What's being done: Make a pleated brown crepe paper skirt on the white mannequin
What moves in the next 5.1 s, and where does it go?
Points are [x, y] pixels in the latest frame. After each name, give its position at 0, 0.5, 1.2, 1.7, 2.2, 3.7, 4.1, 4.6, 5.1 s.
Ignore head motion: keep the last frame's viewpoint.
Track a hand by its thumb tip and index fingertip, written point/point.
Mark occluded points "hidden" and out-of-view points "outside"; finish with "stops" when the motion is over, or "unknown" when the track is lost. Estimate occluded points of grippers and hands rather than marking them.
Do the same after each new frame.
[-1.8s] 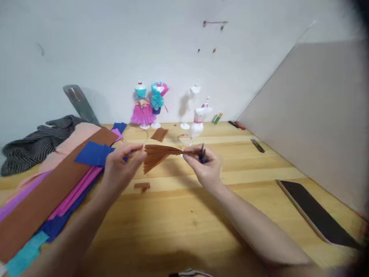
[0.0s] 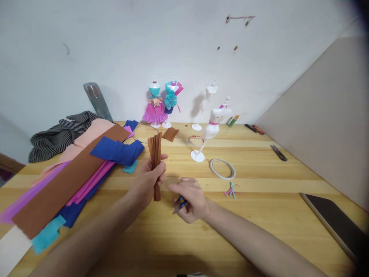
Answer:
long pleated brown crepe paper: [156, 166] [175, 163] [177, 167] [175, 171] [173, 171] [171, 174] [169, 175] stops
blue-handled thread snips: [180, 204] [197, 162] [192, 162] [187, 164] [186, 171] [188, 177] [188, 179] [186, 179] [191, 172]
left hand: [169, 162]/[167, 157] [173, 174]/[174, 174] [177, 179]/[178, 174] [176, 177]/[181, 178] unknown
right hand: [177, 199]/[167, 186] [187, 168]/[179, 149] [180, 168]/[181, 166] [180, 167]/[183, 173] [174, 177]/[174, 171] [182, 180]/[185, 187] [182, 182]/[186, 188] [181, 182]/[189, 190] [183, 179]/[191, 181]

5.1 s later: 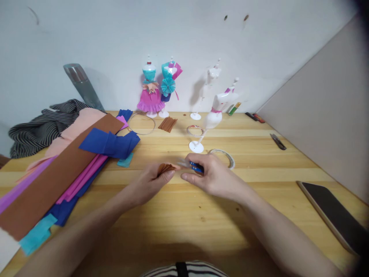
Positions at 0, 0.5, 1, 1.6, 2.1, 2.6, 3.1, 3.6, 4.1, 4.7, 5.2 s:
long pleated brown crepe paper: [164, 168] [170, 181] [169, 182] [173, 171] [165, 161] [161, 156] [166, 162] [168, 163] stops
blue-handled thread snips: [190, 165] [189, 176] [191, 173] [197, 162] [184, 166] [182, 166] [181, 168] [181, 168] [181, 169] [179, 168] [177, 169]
left hand: [174, 171]/[178, 179] [181, 188]/[186, 196] [179, 190]/[178, 191] [175, 174]/[174, 185] [168, 163]/[170, 172] [166, 160]/[170, 163] [166, 165]/[172, 162] [166, 164]/[173, 160] [166, 166]/[173, 163] [169, 167]/[170, 175] [169, 167]/[170, 176]
right hand: [182, 174]/[190, 175] [176, 189]/[169, 181] [175, 180]/[182, 183] [181, 168]/[184, 172] [176, 169]/[185, 177] [175, 170]/[184, 176] [174, 171]/[183, 180] [175, 171]/[180, 180] [175, 172]/[180, 182] [175, 171]/[181, 183] [176, 171]/[185, 183]

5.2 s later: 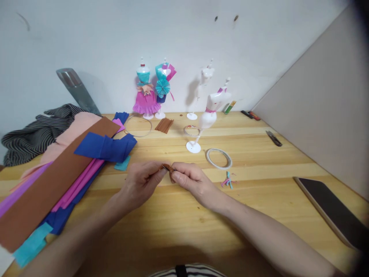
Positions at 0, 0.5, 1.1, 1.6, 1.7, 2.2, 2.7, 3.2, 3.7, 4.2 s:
long pleated brown crepe paper: [165, 167] [166, 168] [165, 168] [166, 169] [166, 169] [165, 170] [161, 168] [158, 172] [157, 171] [156, 166]
blue-handled thread snips: [172, 171] [175, 170] [171, 171] [171, 170] [170, 170] [169, 171] [170, 168] [179, 168] [178, 169] [171, 168]
left hand: [164, 169]/[165, 178] [165, 171]/[160, 183] [164, 171]/[156, 185] [165, 171]/[161, 184] [164, 171]/[160, 185] [164, 172]/[156, 185] [164, 170]/[160, 183] [170, 178]/[172, 181] [168, 180]/[167, 179] [166, 169]/[167, 177]
right hand: [171, 173]/[181, 185] [170, 173]/[180, 182] [169, 174]/[180, 185] [171, 173]/[172, 183] [171, 173]/[172, 184] [169, 174]/[176, 186] [172, 170]/[175, 184] [166, 176]/[167, 171] [168, 175]/[167, 171] [171, 172]/[171, 180]

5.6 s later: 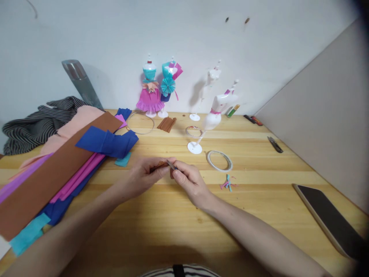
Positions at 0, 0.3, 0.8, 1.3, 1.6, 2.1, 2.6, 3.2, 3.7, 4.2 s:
left hand: [170, 168]/[167, 180] [169, 167]/[172, 175] [170, 170]/[170, 178] [169, 171]/[173, 177] [169, 172]/[176, 177] [168, 172]/[178, 172] [168, 171]/[179, 170] [167, 170]/[179, 170] [168, 170]/[173, 177] [169, 170]/[174, 176]
right hand: [174, 172]/[176, 181] [176, 168]/[179, 180] [172, 174]/[171, 179] [172, 175]/[168, 176] [172, 176]/[166, 176] [171, 176]/[161, 171] [171, 174]/[170, 181] [171, 173]/[171, 183] [171, 174]/[168, 180] [170, 173]/[174, 182]

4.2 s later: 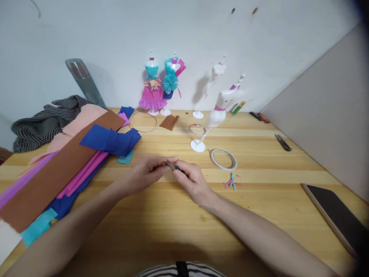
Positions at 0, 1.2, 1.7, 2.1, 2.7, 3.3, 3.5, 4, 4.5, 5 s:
long pleated brown crepe paper: [161, 164] [165, 171] [159, 154] [148, 163] [138, 152] [142, 150] stops
blue-handled thread snips: [175, 167] [183, 168] [202, 154] [191, 160] [182, 152] [177, 161] [177, 161] [176, 160] [178, 156] [180, 162]
left hand: [171, 168]/[176, 174] [174, 179]/[180, 176] [184, 185]/[183, 188] [175, 165]/[168, 171] [163, 154]/[157, 162] [168, 157]/[166, 166] [169, 159]/[168, 165] [170, 159]/[169, 163] [167, 156]/[166, 162] [169, 160]/[169, 163]
right hand: [173, 171]/[177, 180] [169, 175]/[174, 177] [185, 156]/[190, 158] [177, 164]/[182, 166] [182, 156]/[178, 165] [176, 163]/[180, 174] [177, 162]/[180, 174] [178, 162]/[185, 176] [179, 157]/[179, 170] [179, 164]/[185, 175]

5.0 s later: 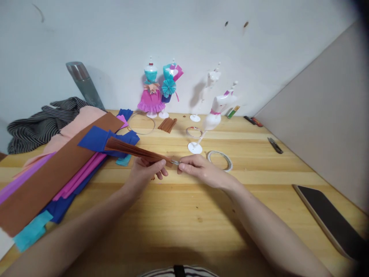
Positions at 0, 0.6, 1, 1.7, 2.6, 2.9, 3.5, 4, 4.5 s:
long pleated brown crepe paper: [140, 152] [143, 156] [133, 147] [106, 133] [154, 157] [171, 182] [179, 180] [186, 165] [185, 164]
blue-handled thread snips: [177, 163] [174, 163] [167, 174] [156, 189] hidden hidden [168, 184] stops
small brown crepe paper scrap: [143, 177] [143, 177] [143, 177] [145, 175] [172, 158] hidden hidden hidden hidden
left hand: [167, 161]/[167, 164] [170, 164]/[170, 167] [160, 153]/[161, 155] [142, 137]/[144, 144] [169, 176]/[171, 178] [175, 204]/[177, 209] [188, 163]/[181, 161] [192, 145]/[185, 146] [188, 145]/[181, 144]
right hand: [177, 165]/[182, 176] [175, 165]/[184, 175] [173, 165]/[182, 176] [155, 194]/[149, 172] [169, 174]/[165, 174] [171, 171]/[163, 166] [172, 171]/[175, 168] [187, 155]/[192, 157] [188, 154]/[188, 152]

